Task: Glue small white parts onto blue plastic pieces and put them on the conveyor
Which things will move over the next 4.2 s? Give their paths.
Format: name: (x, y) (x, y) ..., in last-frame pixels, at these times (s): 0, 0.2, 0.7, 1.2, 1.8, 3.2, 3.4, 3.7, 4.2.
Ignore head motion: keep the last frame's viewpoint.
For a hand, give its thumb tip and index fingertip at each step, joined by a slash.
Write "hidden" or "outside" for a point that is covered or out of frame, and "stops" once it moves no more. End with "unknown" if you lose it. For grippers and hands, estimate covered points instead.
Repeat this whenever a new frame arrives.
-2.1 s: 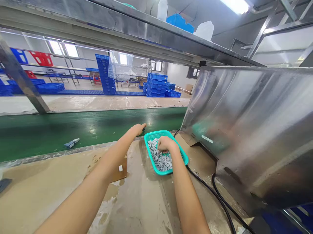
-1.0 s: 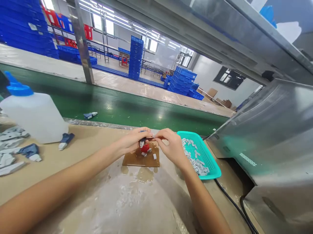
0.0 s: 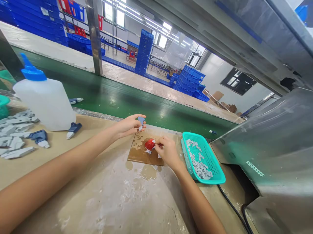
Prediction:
white glue bottle with blue nozzle: (45, 103) (45, 103) (45, 103) (45, 103) (45, 103) (45, 103) (49, 99) (55, 95) (117, 124)
blue plastic piece with white tip: (141, 123) (142, 124) (150, 128) (155, 131) (139, 111) hidden (98, 108) stops
small white plastic part: (154, 141) (154, 141) (153, 137) (159, 132) hidden hidden hidden hidden hidden
left hand: (143, 126)/(146, 117) (148, 124)/(149, 119) (152, 132)/(154, 127) (159, 134)/(158, 129) (139, 117)/(141, 108) (114, 134)/(114, 117) unknown
right hand: (157, 145)/(154, 148) (157, 145)/(154, 149) (157, 141)/(154, 141) (161, 137)/(157, 133) (195, 155)/(191, 146) (202, 156)/(198, 154) stops

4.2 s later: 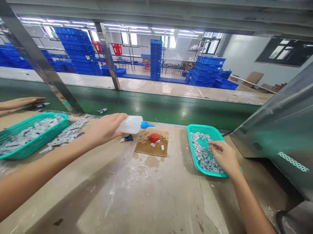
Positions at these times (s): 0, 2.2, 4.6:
white glue bottle with blue nozzle: (130, 125) hidden (84, 114)
small white plastic part: (211, 144) (208, 145) (175, 132)
right hand: (212, 147)/(206, 144) (207, 147)/(207, 146) (172, 135)/(172, 135)

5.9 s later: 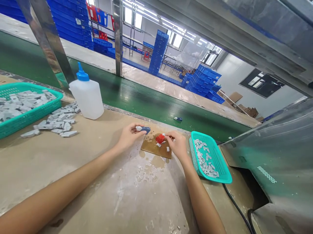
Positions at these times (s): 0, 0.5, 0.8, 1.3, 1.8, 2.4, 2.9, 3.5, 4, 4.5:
blue plastic piece with white tip: (144, 129) (155, 130) (156, 130) (153, 122) (147, 116) (122, 105) (122, 105) (122, 105) (122, 105) hidden
blue plastic piece with white tip: (178, 119) (178, 119) (178, 119) (178, 119) (178, 119) (171, 129) (160, 144) (154, 148) (147, 132) (149, 130)
small white plastic part: hidden hidden hidden hidden hidden (208, 152) (168, 151) (170, 153) (163, 135) (165, 133)
left hand: (148, 131)/(145, 127) (157, 132)/(157, 129) (159, 132)/(158, 128) (156, 127)/(153, 122) (147, 118)/(146, 116) (153, 110)/(153, 109) (174, 146)/(168, 148) (166, 155)/(165, 147) (151, 138)/(152, 134) (152, 136)/(152, 133)
right hand: (166, 137)/(163, 138) (164, 134)/(161, 132) (163, 135)/(159, 134) (212, 147)/(213, 139) (203, 161)/(198, 159) (211, 153)/(206, 154) (175, 149)/(168, 152) (175, 156)/(170, 158) (167, 137)/(164, 139) (168, 135)/(164, 138)

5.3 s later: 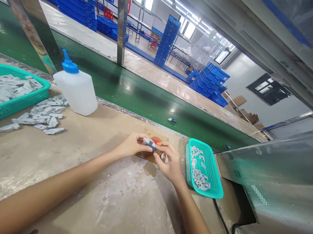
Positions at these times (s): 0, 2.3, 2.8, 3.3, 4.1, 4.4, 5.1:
blue plastic piece with white tip: (150, 144) (100, 94) (100, 94) (100, 94) hidden hidden hidden
blue plastic piece with white tip: (172, 120) hidden (144, 144) (150, 136) (155, 137) (155, 141) (162, 146)

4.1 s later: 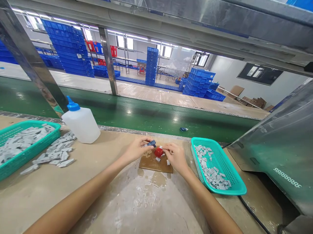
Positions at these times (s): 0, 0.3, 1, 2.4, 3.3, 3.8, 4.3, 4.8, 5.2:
blue plastic piece with white tip: (151, 143) (151, 146) (157, 149) (143, 132) hidden hidden (104, 120) hidden hidden
blue plastic piece with white tip: (184, 129) (184, 129) (184, 129) (184, 129) (184, 129) (184, 129) (134, 124) (143, 153) (152, 153)
left hand: (155, 147)/(155, 145) (156, 150)/(157, 149) (160, 149)/(160, 150) (144, 135)/(143, 131) (141, 145)/(144, 149) (125, 120)/(128, 115) (140, 125)/(143, 124) (158, 151)/(156, 148) (164, 159)/(162, 156)
right hand: (164, 149)/(159, 150) (163, 147)/(159, 148) (161, 152)/(156, 154) (201, 151)/(198, 145) (175, 155)/(169, 153) (193, 149)/(188, 146) (209, 167)/(205, 170) (210, 167)/(207, 168) (205, 154)/(202, 153)

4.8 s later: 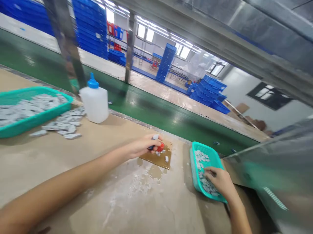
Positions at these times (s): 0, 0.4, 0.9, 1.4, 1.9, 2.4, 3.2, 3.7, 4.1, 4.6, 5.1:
blue plastic piece with white tip: (153, 143) (161, 146) (162, 150) (151, 135) (144, 131) (153, 135) (149, 162) (148, 152) (142, 144) (131, 141) (114, 130)
small white plastic part: hidden (204, 156) (173, 153) (165, 142) (163, 144) (165, 140) (169, 141) stops
left hand: (165, 145)/(163, 142) (168, 154)/(166, 151) (175, 157)/(173, 157) (162, 135)/(162, 138) (148, 122)/(150, 130) (157, 140)/(158, 135) (149, 172)/(150, 167) (143, 153)/(139, 147) (138, 144)/(131, 139) (128, 139)/(124, 134) (119, 126)/(111, 124)
right hand: (206, 173)/(202, 172) (205, 159)/(202, 158) (175, 160)/(171, 152) (169, 145)/(165, 146) (166, 146)/(162, 148) (169, 142)/(165, 143) (172, 143)/(169, 143) stops

